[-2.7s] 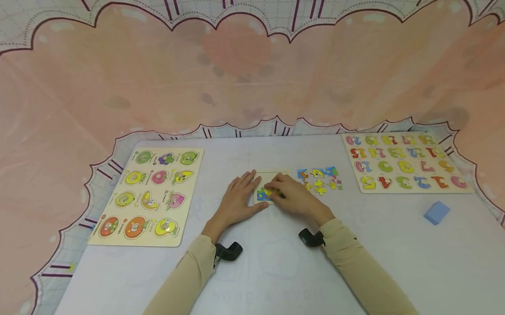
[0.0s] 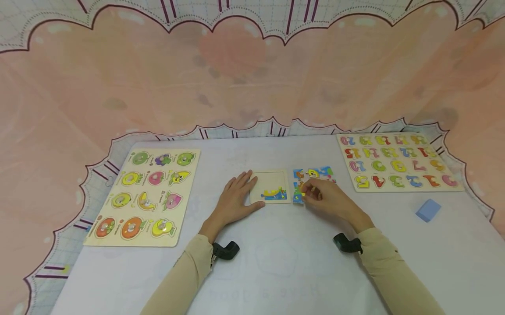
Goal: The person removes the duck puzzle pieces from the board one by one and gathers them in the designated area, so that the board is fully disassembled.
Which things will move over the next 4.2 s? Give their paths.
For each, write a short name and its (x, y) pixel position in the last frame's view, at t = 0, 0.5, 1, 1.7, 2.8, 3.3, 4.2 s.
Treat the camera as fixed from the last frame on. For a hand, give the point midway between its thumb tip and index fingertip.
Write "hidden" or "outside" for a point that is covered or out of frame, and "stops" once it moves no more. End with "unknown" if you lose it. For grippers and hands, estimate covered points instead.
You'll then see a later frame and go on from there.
right hand: (298, 197) (301, 201) (299, 201) (272, 193) (267, 194) (268, 194) (280, 195)

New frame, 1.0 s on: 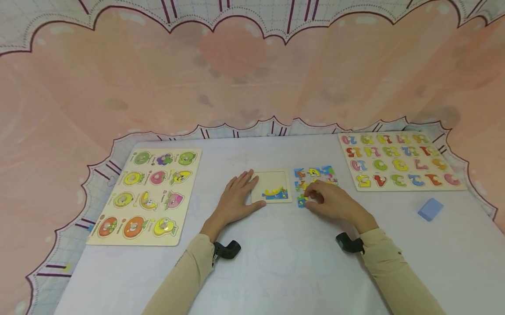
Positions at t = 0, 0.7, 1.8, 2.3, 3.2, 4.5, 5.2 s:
yellow and blue duck puzzle edge piece: (271, 194) (271, 194) (268, 195) (268, 193) (280, 194) (315, 199) (319, 199)
right hand: (300, 201) (273, 193) (269, 194) (269, 193) (281, 195) (316, 200) (319, 199)

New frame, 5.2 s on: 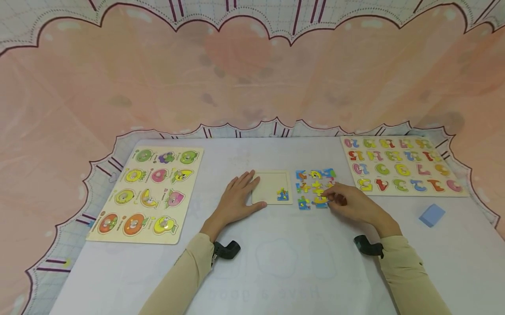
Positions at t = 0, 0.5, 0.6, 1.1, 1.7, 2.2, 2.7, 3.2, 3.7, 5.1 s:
blue, green and yellow duck puzzle corner piece: (282, 195) (282, 195) (282, 195) (282, 195) (282, 195) (282, 195) (282, 194) (286, 193) (304, 192) (336, 200)
right hand: (321, 202) (319, 199) (316, 199) (293, 195) (277, 192) (275, 194) (276, 190) (280, 188) (298, 188) (331, 194)

